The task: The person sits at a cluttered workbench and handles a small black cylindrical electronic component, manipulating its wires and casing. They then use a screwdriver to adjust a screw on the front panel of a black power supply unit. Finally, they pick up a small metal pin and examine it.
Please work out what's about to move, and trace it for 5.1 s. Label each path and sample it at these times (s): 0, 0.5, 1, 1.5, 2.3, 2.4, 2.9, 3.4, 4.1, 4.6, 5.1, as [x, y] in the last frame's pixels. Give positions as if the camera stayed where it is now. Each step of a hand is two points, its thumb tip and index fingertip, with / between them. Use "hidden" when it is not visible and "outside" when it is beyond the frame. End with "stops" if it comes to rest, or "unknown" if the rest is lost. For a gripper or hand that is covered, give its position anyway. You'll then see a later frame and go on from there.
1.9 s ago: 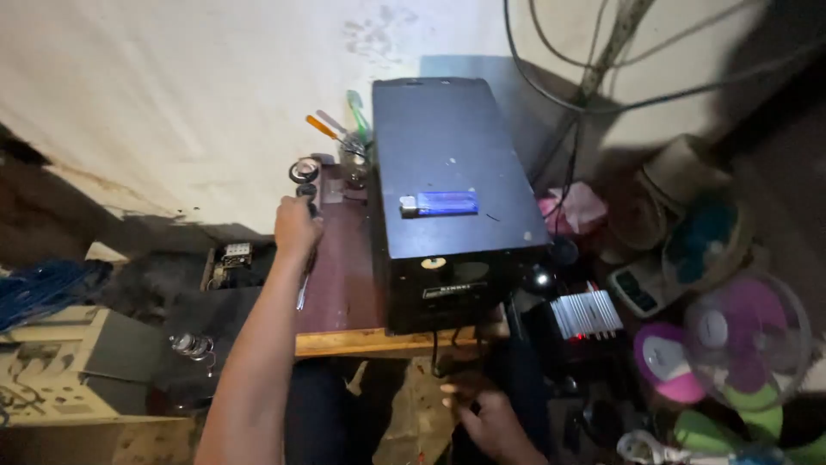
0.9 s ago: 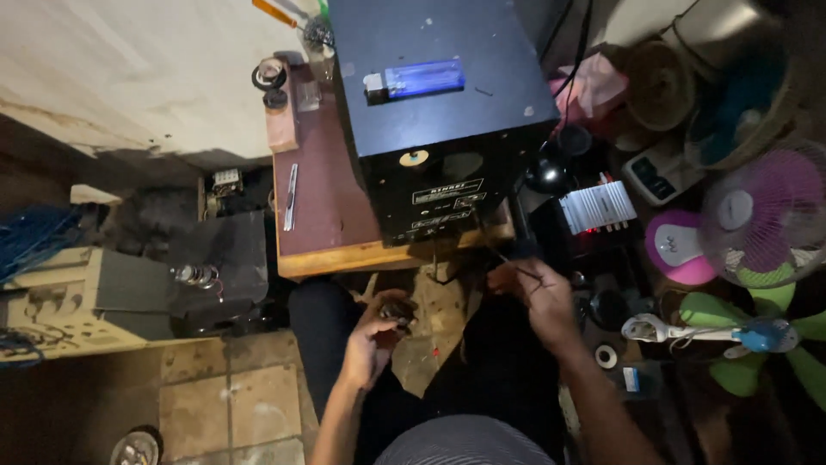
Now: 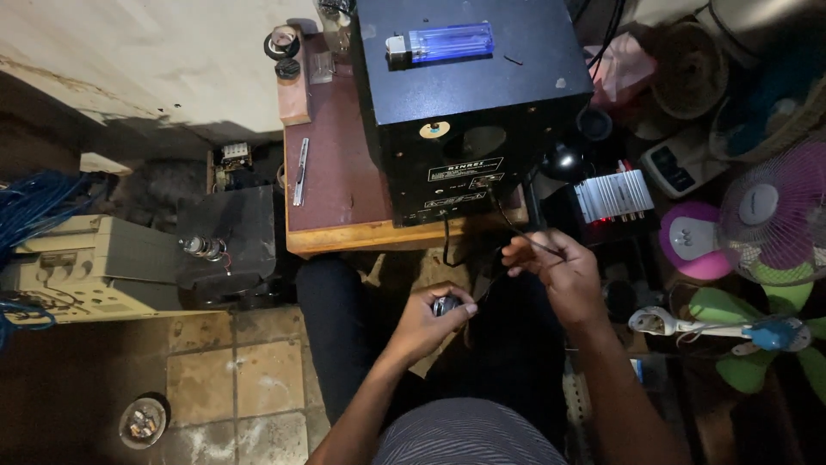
small round black speaker driver: [445, 305] [444, 301] [448, 276] [461, 283] [457, 270] [453, 275] [457, 276] [460, 279] [459, 277] stops
thin speaker wire: hidden [479, 298] [474, 279] [486, 270] [477, 266] [479, 265] [481, 273] [476, 271] stops
left hand: [473, 309]/[474, 302] [476, 303]/[475, 296] [438, 273]/[452, 242] [477, 308]/[462, 262] [457, 276]/[459, 244] [461, 284]/[453, 247] [475, 290]/[461, 249] [456, 277]/[458, 253] stops
right hand: [535, 240]/[517, 238] [482, 286]/[478, 275] [494, 269]/[490, 267] [502, 263]/[498, 264] [489, 261]/[486, 261] [493, 259]/[489, 261] [483, 265]/[480, 264] [483, 262]/[480, 264] [472, 279]/[479, 249] [467, 275]/[479, 245] [465, 279]/[480, 245]

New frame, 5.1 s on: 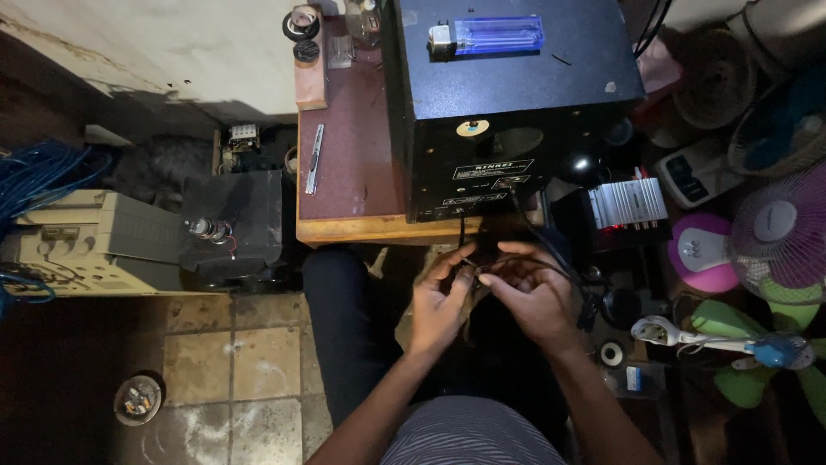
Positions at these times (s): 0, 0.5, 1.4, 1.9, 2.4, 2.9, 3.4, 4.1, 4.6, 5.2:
left hand: [473, 273]/[476, 250] [467, 272]/[466, 247] [469, 272]/[466, 248] [467, 271]/[465, 250] [468, 270]/[466, 251] [465, 270]/[463, 248] [465, 272]/[463, 250] [466, 272]/[463, 251] [465, 271]/[462, 248] [470, 279]/[459, 262]
right hand: [480, 280]/[497, 247] [474, 279]/[488, 246] [475, 277]/[488, 243] [469, 281]/[482, 244] [473, 280]/[484, 244] [471, 279]/[483, 246] [477, 279]/[488, 245] [472, 281]/[482, 248] [476, 277]/[482, 249] [504, 269]/[501, 263]

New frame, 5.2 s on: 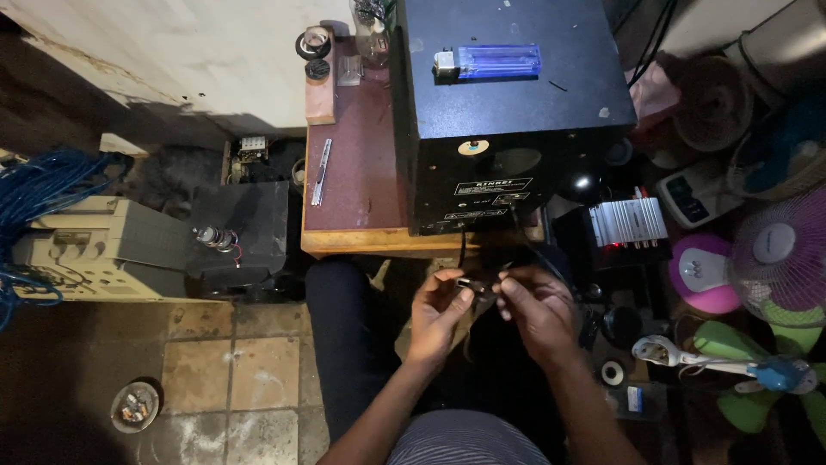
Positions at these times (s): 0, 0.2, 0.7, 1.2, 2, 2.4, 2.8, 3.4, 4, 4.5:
left hand: [470, 291]/[460, 274] [476, 300]/[456, 286] [476, 299]/[461, 260] [497, 324]/[480, 275] [499, 315]/[476, 275] [499, 315]/[480, 283] stops
right hand: [504, 282]/[501, 276] [503, 287]/[500, 267] [500, 281]/[495, 277] [510, 277]/[507, 271] [510, 291]/[504, 282] [507, 290]/[501, 281] [507, 291]/[501, 280] [506, 300]/[501, 276] [498, 293]/[503, 285] [495, 293]/[504, 284]

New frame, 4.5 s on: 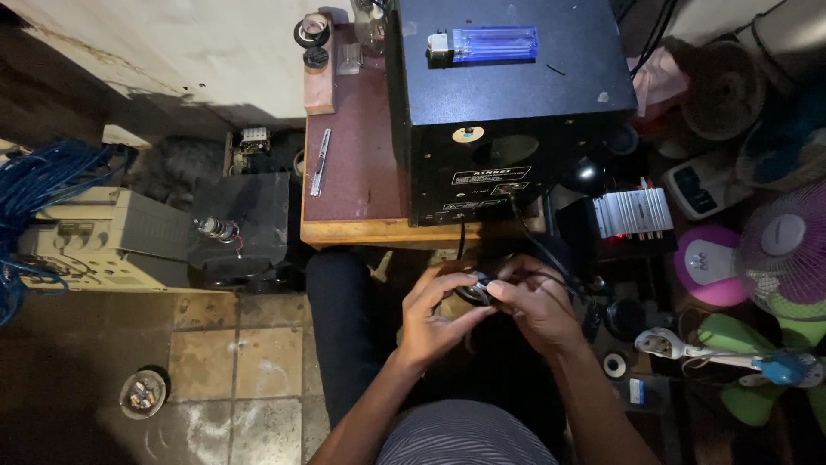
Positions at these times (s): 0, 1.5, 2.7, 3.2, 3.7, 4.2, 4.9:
small round black speaker driver: [475, 289] [474, 291] [472, 294] [453, 297] [455, 296] [456, 295] [458, 289]
left hand: [493, 305]/[474, 280] [490, 307]/[472, 281] [490, 309]/[471, 284] [471, 309]/[456, 287] [474, 311]/[457, 287] [475, 310]/[459, 284] [479, 304]/[459, 278]
right hand: [493, 284]/[502, 275] [489, 285]/[499, 278] [485, 282]/[495, 278] [556, 259]/[547, 246] [514, 190]/[499, 200] [512, 192]/[503, 197] [605, 314]/[579, 315]

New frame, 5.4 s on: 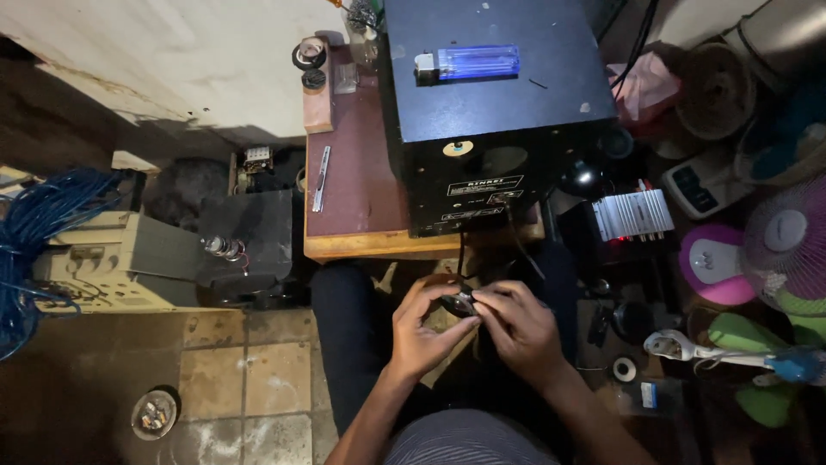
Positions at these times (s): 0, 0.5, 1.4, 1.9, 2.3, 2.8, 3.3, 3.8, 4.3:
left hand: [479, 316]/[459, 288] [482, 318]/[458, 292] [484, 321]/[459, 293] [479, 321]/[464, 293] [475, 315]/[461, 290] [478, 317]/[462, 291] [493, 341]/[458, 294] [486, 316]/[455, 293] [480, 308]/[456, 295]
right hand: [479, 306]/[477, 293] [481, 302]/[475, 297] [487, 307]/[472, 298] [467, 323]/[478, 299] [475, 312]/[475, 296] [481, 305]/[477, 295] [483, 304]/[475, 299] stops

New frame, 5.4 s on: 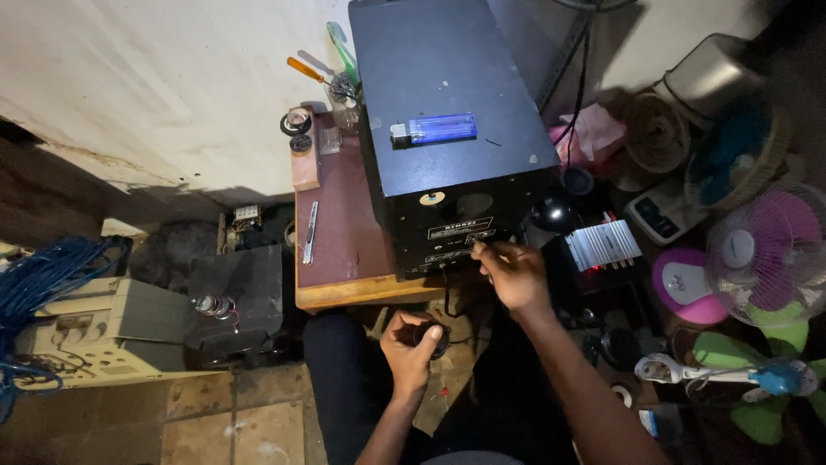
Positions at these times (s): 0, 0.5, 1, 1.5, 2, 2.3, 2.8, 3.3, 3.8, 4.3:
right hand: [478, 246]/[475, 253] [478, 255]/[474, 250] [481, 249]/[476, 248] [490, 241]/[471, 248] [480, 246]/[481, 257] [480, 256]/[484, 249] [478, 254]/[481, 252] [484, 241]/[480, 247] [484, 246]/[491, 272] [485, 243]/[476, 249]

